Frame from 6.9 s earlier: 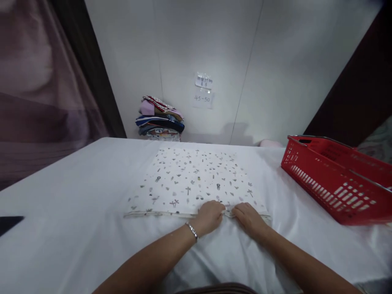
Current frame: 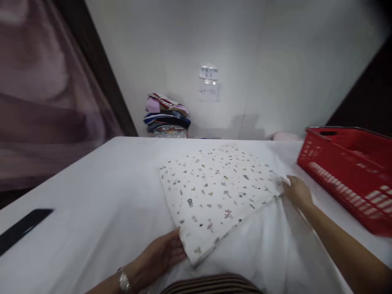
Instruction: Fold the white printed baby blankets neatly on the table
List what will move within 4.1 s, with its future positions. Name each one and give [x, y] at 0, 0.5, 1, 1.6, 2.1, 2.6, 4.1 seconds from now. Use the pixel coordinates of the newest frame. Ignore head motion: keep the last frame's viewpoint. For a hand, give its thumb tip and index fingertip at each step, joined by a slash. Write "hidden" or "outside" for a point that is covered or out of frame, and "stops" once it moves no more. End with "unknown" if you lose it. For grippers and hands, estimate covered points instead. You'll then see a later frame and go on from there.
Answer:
white printed baby blanket: [217, 188] [219, 185] [214, 187] [211, 180] [204, 180] [176, 178] [196, 189]
left hand: [182, 228]/[191, 237] [182, 222]/[190, 229] [180, 220]/[186, 229] [167, 162]/[164, 161] [160, 162]/[156, 165] unknown
right hand: [280, 185]/[281, 180] [194, 261]/[185, 225] [205, 247]/[195, 221] [205, 242]/[201, 227] [201, 235]/[200, 226] [210, 223]/[205, 218] [230, 161]/[234, 163]

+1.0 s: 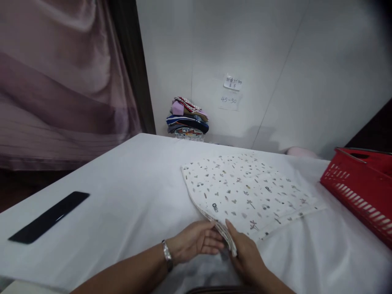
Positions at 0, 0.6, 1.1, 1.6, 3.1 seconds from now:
white printed baby blanket: [246, 192] [237, 185] [230, 184] [208, 178] [216, 192]
left hand: [215, 219]/[219, 230] [192, 162]/[187, 160] [185, 161]/[181, 163] unknown
right hand: [233, 251]/[227, 223] [234, 246]/[230, 230] [230, 238]/[227, 229] [244, 227]/[239, 221] [251, 169]/[254, 171]

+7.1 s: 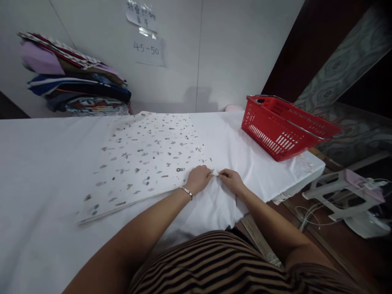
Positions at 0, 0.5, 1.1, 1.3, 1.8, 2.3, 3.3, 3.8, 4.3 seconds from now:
left hand: [212, 176]/[211, 177] [211, 173]/[210, 180] [213, 172]/[216, 171] [212, 173]/[215, 173] [209, 165]/[209, 167] [210, 169]/[211, 170] [209, 167]/[209, 169] stops
right hand: [221, 176]/[218, 176] [217, 170]/[220, 177] [218, 169]/[221, 175] [218, 168]/[221, 175] [219, 169]/[221, 174] [216, 175]/[219, 176] [218, 165]/[221, 171] [216, 176]/[218, 177] [216, 171]/[220, 172]

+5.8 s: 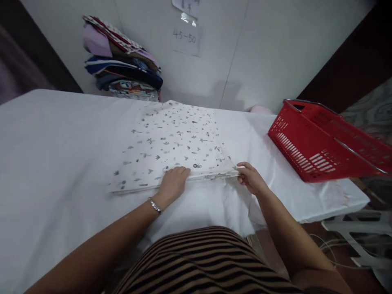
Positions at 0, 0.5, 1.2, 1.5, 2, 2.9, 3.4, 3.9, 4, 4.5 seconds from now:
white printed baby blanket: [173, 143] [175, 145] [178, 144] [178, 145] [178, 145] [178, 149] [175, 150] stops
left hand: [181, 177]/[190, 173] [159, 185]/[171, 178] [173, 179]/[183, 174] [175, 176]/[179, 175] [178, 185]/[180, 186] [177, 196]/[177, 198] [196, 191]/[199, 189] [201, 197]/[200, 200] [203, 199]/[201, 202] [208, 188]/[207, 188]
right hand: [237, 169]/[239, 166] [236, 174]/[234, 173] [235, 176]/[232, 175] [237, 175]/[234, 174] [237, 175]/[234, 174] [237, 176]/[234, 176] [238, 173]/[235, 173] [236, 178]/[234, 177] stops

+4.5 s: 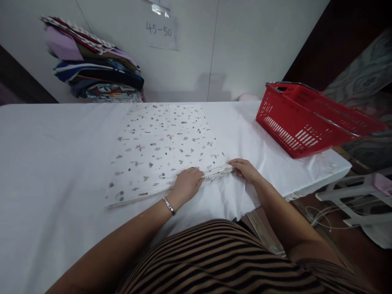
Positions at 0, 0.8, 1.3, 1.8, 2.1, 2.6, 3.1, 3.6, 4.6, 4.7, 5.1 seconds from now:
white printed baby blanket: [165, 149] [166, 148] [168, 147] [166, 146] [167, 148] [170, 151] [167, 152] [167, 152] [163, 147] [163, 144] [164, 141]
left hand: [203, 178]/[202, 179] [207, 184]/[206, 181] [195, 186]/[202, 184] [196, 183]/[201, 171] [191, 182]/[192, 180] [110, 202]/[119, 191] [106, 211]/[108, 199] [99, 213]/[103, 207] [111, 183]/[115, 180] [114, 178]/[117, 175] [140, 180]/[143, 176]
right hand: [231, 164]/[229, 164] [232, 161]/[230, 163] [230, 169]/[227, 171] [207, 180]/[201, 176] [208, 182]/[204, 180] [207, 182]/[203, 180] [207, 183]/[203, 179] [207, 183]/[203, 179] [201, 167]/[201, 169] stops

